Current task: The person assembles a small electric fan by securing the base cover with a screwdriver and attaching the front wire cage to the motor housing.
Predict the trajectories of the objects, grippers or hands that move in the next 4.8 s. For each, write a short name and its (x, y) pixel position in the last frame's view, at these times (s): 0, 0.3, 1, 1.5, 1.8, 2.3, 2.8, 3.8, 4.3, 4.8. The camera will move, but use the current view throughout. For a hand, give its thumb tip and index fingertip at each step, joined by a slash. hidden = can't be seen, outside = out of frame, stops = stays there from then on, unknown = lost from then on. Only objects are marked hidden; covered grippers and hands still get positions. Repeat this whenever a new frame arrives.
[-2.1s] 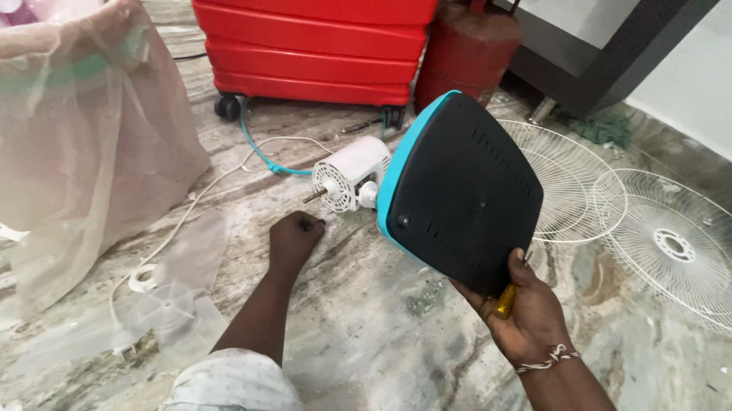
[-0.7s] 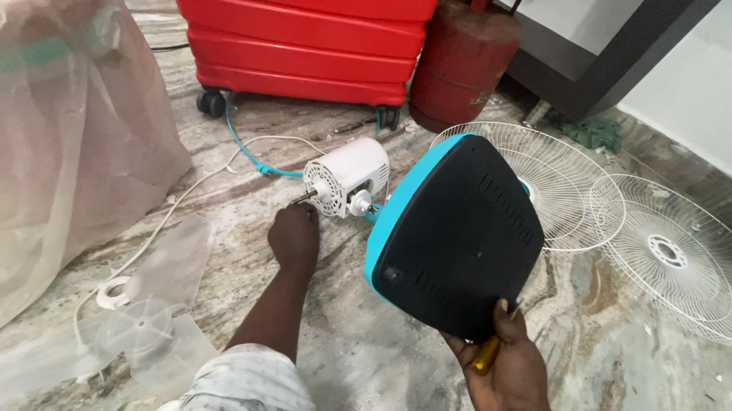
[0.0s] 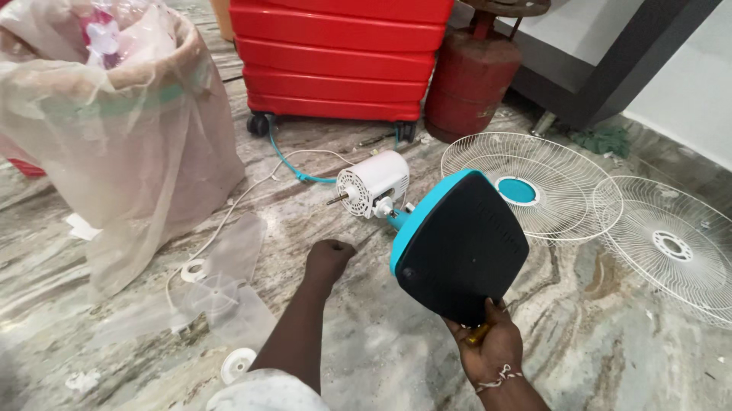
teal fan body with white motor: (405, 226) (403, 222) (417, 242) (415, 239) (420, 248) (424, 256) (416, 265) (420, 247) (419, 258) (415, 257)
black base cover: (464, 249) (462, 250) (468, 279) (466, 284) (470, 295) (468, 314) (467, 339) (474, 302) (472, 300) (463, 308)
yellow screwdriver: (478, 332) (470, 333) (478, 359) (487, 360) (483, 361) (541, 328) (522, 345) (556, 313) (554, 306) (553, 306)
left hand: (352, 250)/(350, 255) (377, 243)/(383, 244) (390, 263)/(394, 263) (388, 308)/(393, 321) (419, 336)/(401, 331) (422, 341)/(407, 332) (438, 349)/(427, 330) (410, 347)/(397, 341) stops
right hand: (492, 302)/(482, 285) (488, 304)/(475, 286) (489, 329)/(472, 312) (494, 337)/(482, 326) (490, 337)/(475, 325) (506, 312)/(518, 307) (503, 340)/(498, 303) (527, 301)/(535, 284) (525, 296)/(535, 279) (526, 297)/(530, 279)

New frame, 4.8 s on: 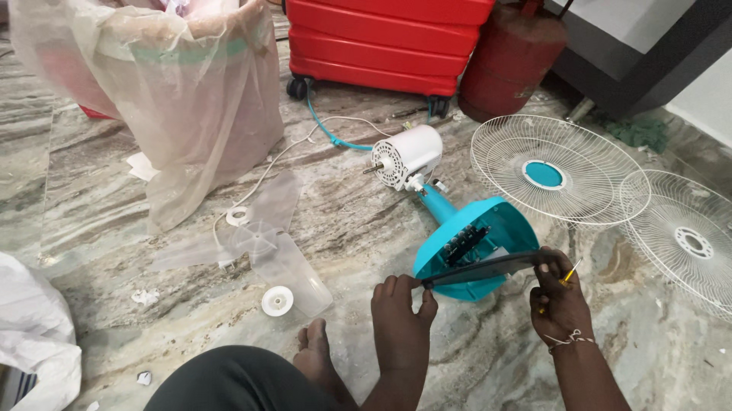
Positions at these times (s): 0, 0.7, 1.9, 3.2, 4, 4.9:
teal fan body with white motor: (446, 216) (446, 218) (442, 202) (439, 189) (432, 167) (430, 170)
black base cover: (483, 269) (484, 254) (492, 224) (494, 196) (495, 168) (491, 165)
yellow screwdriver: (566, 277) (557, 269) (544, 226) (538, 203) (483, 204) (474, 201)
left hand: (429, 294)/(418, 289) (430, 284)/(399, 253) (453, 241)/(438, 242) (460, 215)/(442, 217) (450, 189)/(429, 196) (445, 188)/(427, 194)
right hand: (541, 268)/(547, 252) (532, 260)/(546, 244) (496, 227)/(543, 196) (500, 200)/(544, 180) (474, 212)/(471, 191) (469, 208)/(466, 193)

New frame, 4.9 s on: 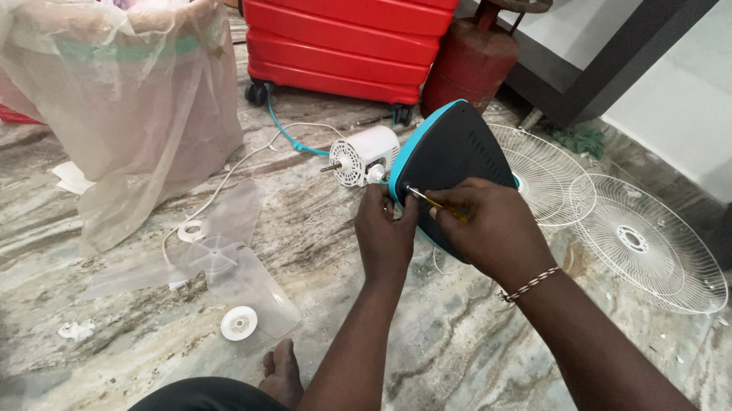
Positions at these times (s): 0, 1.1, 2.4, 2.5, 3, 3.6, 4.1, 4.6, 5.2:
black base cover: (455, 171) (454, 175) (451, 186) (450, 183) (449, 180) (449, 188) stops
yellow screwdriver: (441, 207) (429, 193) (428, 205) (443, 212) (427, 201) (424, 205) (430, 210) (424, 209) (428, 204)
right hand: (437, 215)/(432, 199) (426, 198)/(438, 192) (431, 201)/(436, 212) (429, 201)/(438, 220) (435, 206)/(443, 210) (435, 218)/(439, 210) (422, 218)/(434, 214) (426, 209)/(429, 215) (444, 215)/(442, 208)

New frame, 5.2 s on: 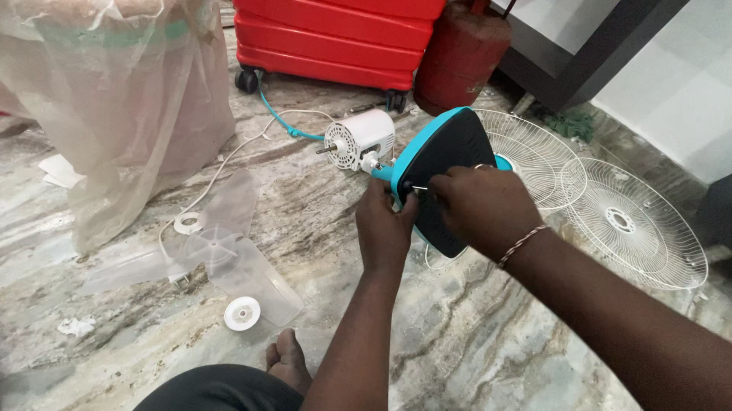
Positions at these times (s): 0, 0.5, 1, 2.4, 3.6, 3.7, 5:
teal fan body with white motor: (396, 174) (394, 174) (391, 173) (392, 173) (402, 171) (403, 170) (374, 141)
black base cover: (448, 177) (447, 176) (447, 174) (449, 181) (447, 198) (447, 197) (394, 199)
yellow screwdriver: (428, 191) (444, 203) (424, 197) (439, 227) (458, 282) (457, 282) (485, 207)
left hand: (414, 192)/(398, 187) (414, 194)/(394, 192) (409, 194)/(391, 195) (411, 197)/(389, 197) (419, 211)/(392, 210) (418, 208)/(387, 210) (349, 251)/(328, 255)
right hand: (444, 202)/(442, 195) (420, 189)/(423, 212) (424, 202)/(429, 198) (417, 201)/(420, 217) (469, 233)/(453, 238) (467, 234)/(453, 240) (453, 198)/(466, 178)

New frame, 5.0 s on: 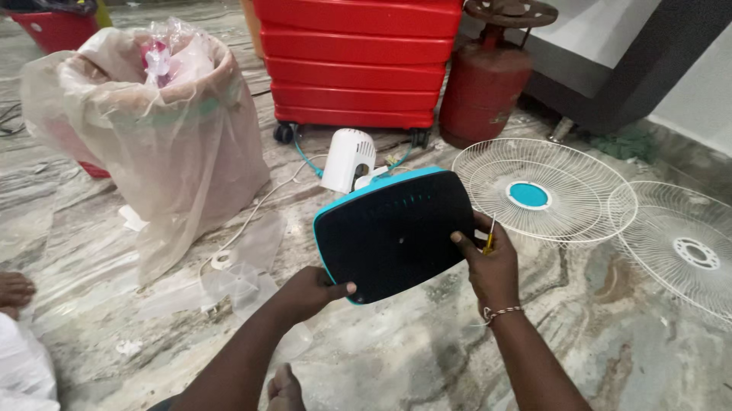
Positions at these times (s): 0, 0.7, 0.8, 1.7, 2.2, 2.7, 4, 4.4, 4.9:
teal fan body with white motor: (375, 185) (380, 186) (380, 187) (366, 201) (365, 195) (365, 189) (365, 199) stops
black base cover: (397, 237) (390, 245) (389, 245) (372, 256) (372, 254) (372, 249) (367, 257) stops
yellow screwdriver: (488, 243) (470, 267) (471, 264) (462, 274) (459, 275) (458, 270) (472, 322) stops
left hand: (356, 289)/(342, 292) (350, 301)/(341, 296) (343, 292)/(316, 290) (425, 221)/(403, 200) (430, 212)/(398, 190) (434, 207)/(393, 188) (438, 233)/(406, 205) (437, 242)/(410, 210) (436, 221)/(400, 205)
right hand: (452, 236)/(468, 214) (455, 239)/(451, 230) (452, 241)/(452, 232) (430, 260)/(441, 241) (433, 253)/(444, 238) (432, 252)/(442, 239) (455, 194)/(438, 197) (407, 190)/(396, 207) (472, 243)/(460, 244)

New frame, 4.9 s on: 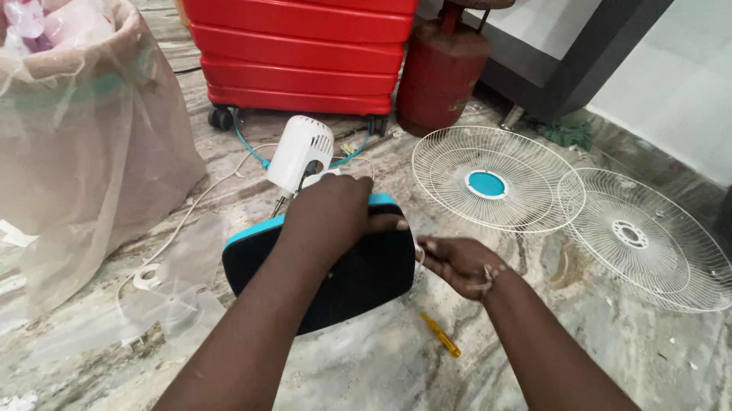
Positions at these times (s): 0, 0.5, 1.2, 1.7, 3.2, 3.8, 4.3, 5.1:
small black rubber foot: hidden hidden (457, 314) (457, 314) (449, 303) (407, 219) (400, 220) (397, 212)
right hand: (433, 242)/(420, 243) (450, 315)/(438, 310) (465, 314)/(460, 311) (466, 309)/(465, 303) (448, 303)/(452, 301) (414, 227)/(413, 210) (409, 227)/(407, 213) (405, 218)/(405, 209)

